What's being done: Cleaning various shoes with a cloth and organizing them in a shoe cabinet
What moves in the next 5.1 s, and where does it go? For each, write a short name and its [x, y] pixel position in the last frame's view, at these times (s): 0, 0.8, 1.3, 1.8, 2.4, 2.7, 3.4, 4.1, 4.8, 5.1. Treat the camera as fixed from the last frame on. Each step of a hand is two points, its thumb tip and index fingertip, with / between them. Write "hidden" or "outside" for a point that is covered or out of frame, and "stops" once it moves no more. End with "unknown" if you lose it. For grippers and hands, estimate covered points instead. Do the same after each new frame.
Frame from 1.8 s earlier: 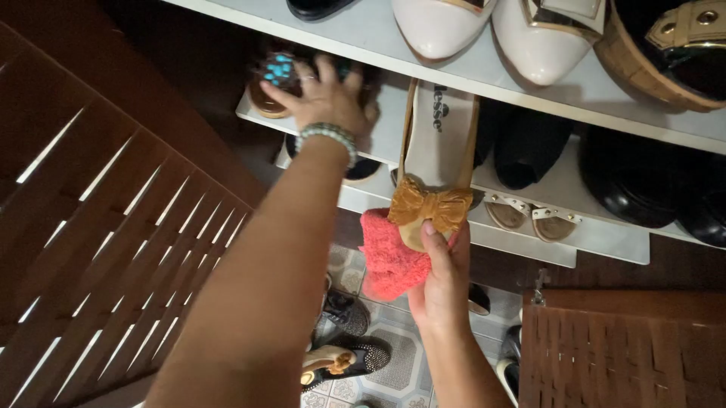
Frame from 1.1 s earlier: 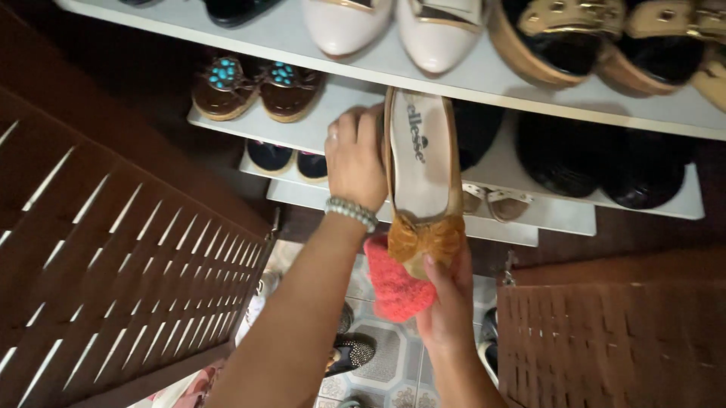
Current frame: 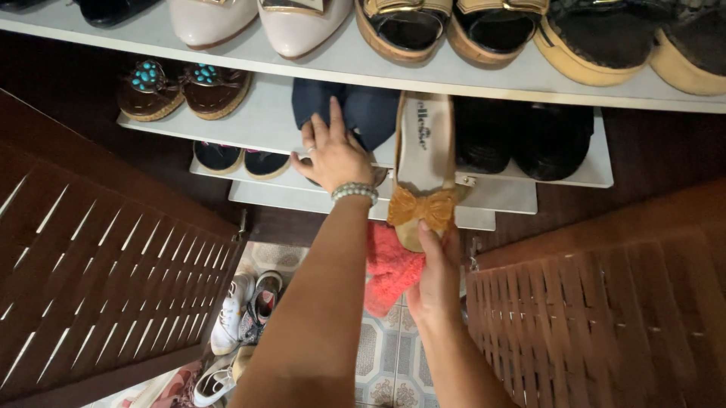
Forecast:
red cleaning cloth: [389, 270] [366, 248] [476, 315] [538, 320] [527, 307] [519, 275] [549, 242] [582, 211] [424, 306] [343, 351]
tan shoe with bow: [424, 170] [391, 162] [507, 216] [554, 216] [544, 208] [542, 185] [568, 165] [582, 151] [618, 124] [618, 124]
navy peep-toe shoe: [318, 108] [271, 106] [284, 99] stops
navy peep-toe shoe: [371, 116] [326, 113] [338, 107] stops
black leather loafer: [482, 136] [482, 136] [486, 132] [483, 126] [432, 119] [402, 114] [410, 116] stops
black leather loafer: [552, 141] [552, 141] [552, 141] [551, 135] [507, 134] [478, 129] [479, 116] stops
left hand: [347, 135]/[333, 98] [323, 136]/[294, 104] [495, 178]/[511, 147] [568, 153]/[539, 135] [501, 128]/[474, 125] [467, 124]/[441, 112] [599, 188]/[586, 139] [580, 162]/[594, 119] [407, 301]/[406, 297] [317, 343]/[327, 345]
right hand: [424, 226]/[429, 209] [394, 207]/[397, 186] [522, 301]/[539, 270] [596, 307]/[599, 280] [583, 288]/[592, 262] [579, 245]/[570, 219] [599, 190]/[609, 176] [599, 196]/[595, 180] [447, 278]/[434, 269] [336, 364]/[339, 352]

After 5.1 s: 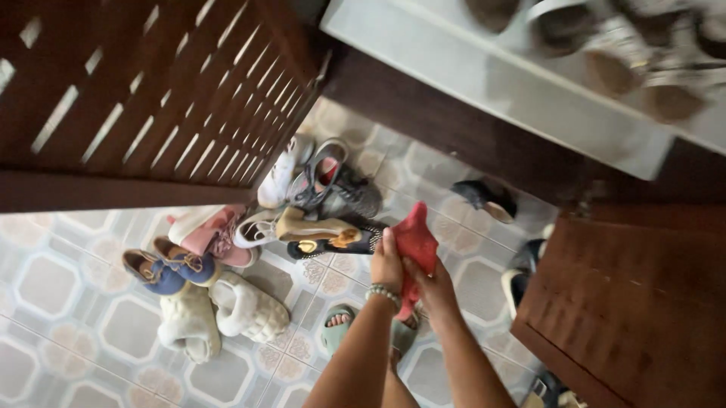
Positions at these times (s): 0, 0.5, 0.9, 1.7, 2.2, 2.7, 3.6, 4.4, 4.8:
red cleaning cloth: [414, 249] [361, 211] [361, 211] [461, 321] [691, 333] hidden hidden hidden hidden
tan shoe with bow: [318, 230] [318, 230] [318, 226] [428, 239] outside hidden hidden hidden hidden
left hand: [388, 232]/[393, 237] [347, 234]/[343, 228] [351, 244]/[347, 229] [393, 221]/[407, 194] [574, 283]/[666, 316] unknown
right hand: [410, 260]/[410, 249] [350, 227]/[368, 207] [353, 238]/[365, 217] [471, 315]/[460, 305] [716, 376]/[656, 298] unknown

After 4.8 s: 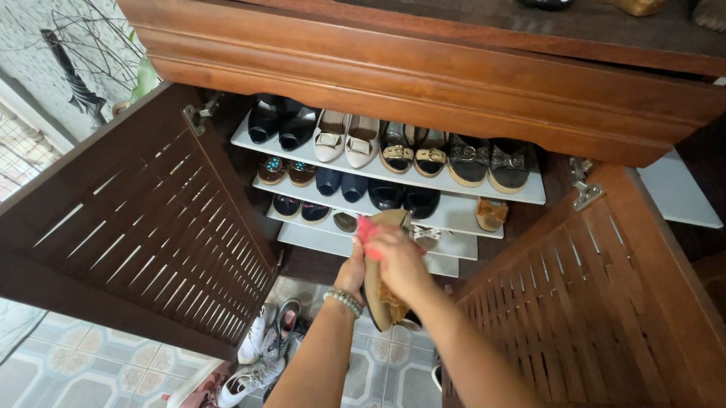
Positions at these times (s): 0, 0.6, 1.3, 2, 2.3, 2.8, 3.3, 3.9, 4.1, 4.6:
red cleaning cloth: [370, 236] [368, 274] [433, 272] [422, 251] [408, 264] [433, 302] [440, 279] [441, 248] [442, 244] [443, 237]
tan shoe with bow: [386, 283] [387, 262] [365, 259] [386, 276] [382, 255] [390, 236] [439, 226] [450, 212] [451, 206] [451, 198]
left hand: [356, 238]/[390, 246] [360, 237]/[395, 241] [341, 239]/[363, 237] [390, 276]/[388, 248] [374, 245]/[382, 233] [376, 224]/[381, 217] [429, 214]/[433, 208] [433, 227]/[434, 220] [440, 224]/[441, 210] [440, 213]/[441, 199]
right hand: [380, 250]/[364, 247] [385, 289]/[379, 299] [447, 269]/[427, 254] [415, 212]/[410, 209] [409, 239]/[401, 231] [417, 282]/[425, 251] [445, 255]/[438, 252] [451, 226]/[444, 224] [452, 218]/[445, 220] [451, 205]/[444, 212]

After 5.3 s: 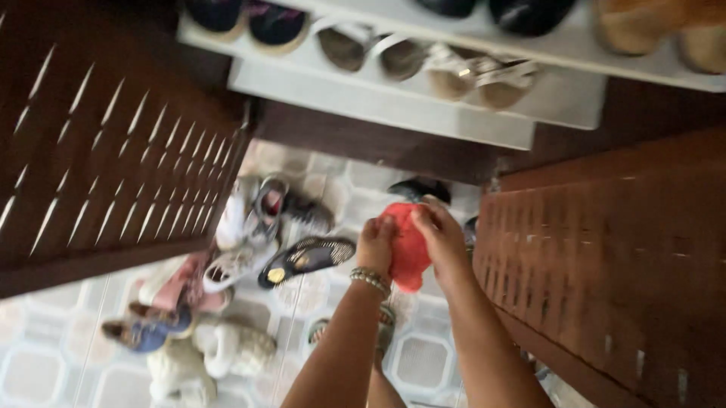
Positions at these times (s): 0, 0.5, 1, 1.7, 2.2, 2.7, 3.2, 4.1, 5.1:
red cleaning cloth: [405, 244] [326, 280] [325, 286] [350, 278] [352, 271] [381, 191] [430, 200] [390, 207] [434, 182]
black studded flat: [318, 254] [318, 254] [318, 254] [318, 268] [333, 252] [355, 273] [348, 234] [309, 254] [307, 233]
left hand: [389, 219]/[394, 222] [308, 281]/[322, 284] [300, 299]/[298, 293] [311, 277]/[313, 277] [337, 266]/[333, 261] [354, 280]/[357, 272] [370, 244]/[361, 226] [284, 224]/[364, 207] [337, 254]/[351, 213]
right hand: [416, 211]/[414, 213] [315, 286]/[329, 273] [326, 276]/[334, 270] [354, 269]/[362, 265] [353, 261]/[354, 269] [383, 194]/[394, 176] [406, 203]/[441, 182] [389, 218]/[406, 176] [433, 187]/[441, 165]

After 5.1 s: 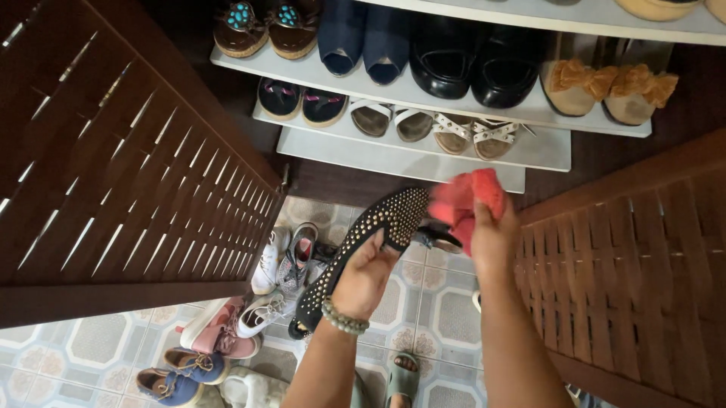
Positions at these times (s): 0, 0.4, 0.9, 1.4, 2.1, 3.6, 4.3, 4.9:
red cleaning cloth: [467, 202] [407, 249] [406, 251] [442, 235] [413, 226] [526, 248] [539, 194] [505, 168]
black studded flat: [365, 249] [365, 221] [334, 192] [368, 190] [403, 240] [556, 180] [569, 151] [569, 155]
left hand: [391, 266]/[401, 230] [383, 245]/[380, 209] [311, 189]/[330, 175] [374, 214]/[391, 218] [378, 211]/[412, 201] [510, 226]/[509, 209] [542, 178]/[548, 150] [485, 151]/[490, 123]
right hand: [468, 205]/[472, 189] [408, 260]/[404, 236] [405, 279]/[402, 240] [443, 213]/[448, 196] [409, 263]/[405, 224] [547, 227]/[546, 218] [561, 174]/[555, 168] [500, 164]/[527, 140]

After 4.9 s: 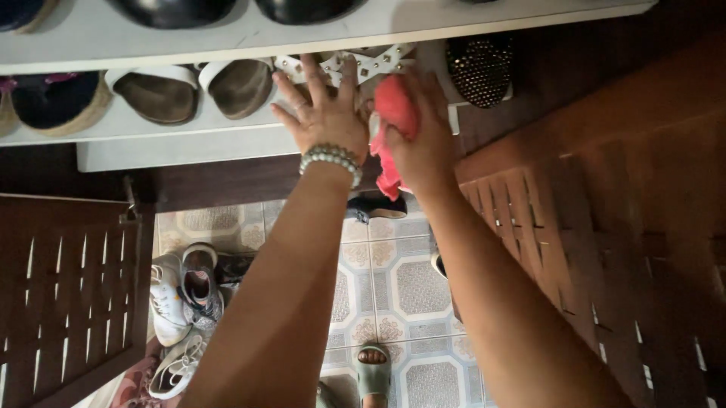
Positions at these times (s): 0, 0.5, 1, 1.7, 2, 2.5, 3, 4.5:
red cleaning cloth: [394, 122] [370, 128] [361, 133] [274, 319] [273, 359] [300, 345] [267, 355] hidden
black studded flat: [255, 349] [255, 349] [255, 349] [255, 349] [255, 349] [286, 339] [290, 348] outside
left hand: [359, 103]/[351, 54] [315, 127]/[332, 60] [327, 131]/[322, 77] [278, 339]/[247, 320] [281, 384]/[262, 381] [274, 375]/[255, 375] [280, 387]/[274, 372] unknown
right hand: [387, 116]/[408, 67] [358, 133]/[365, 87] [354, 144]/[365, 92] [260, 313]/[260, 306] [257, 353]/[262, 342] [288, 340]/[294, 330] [255, 378]/[254, 354] unknown

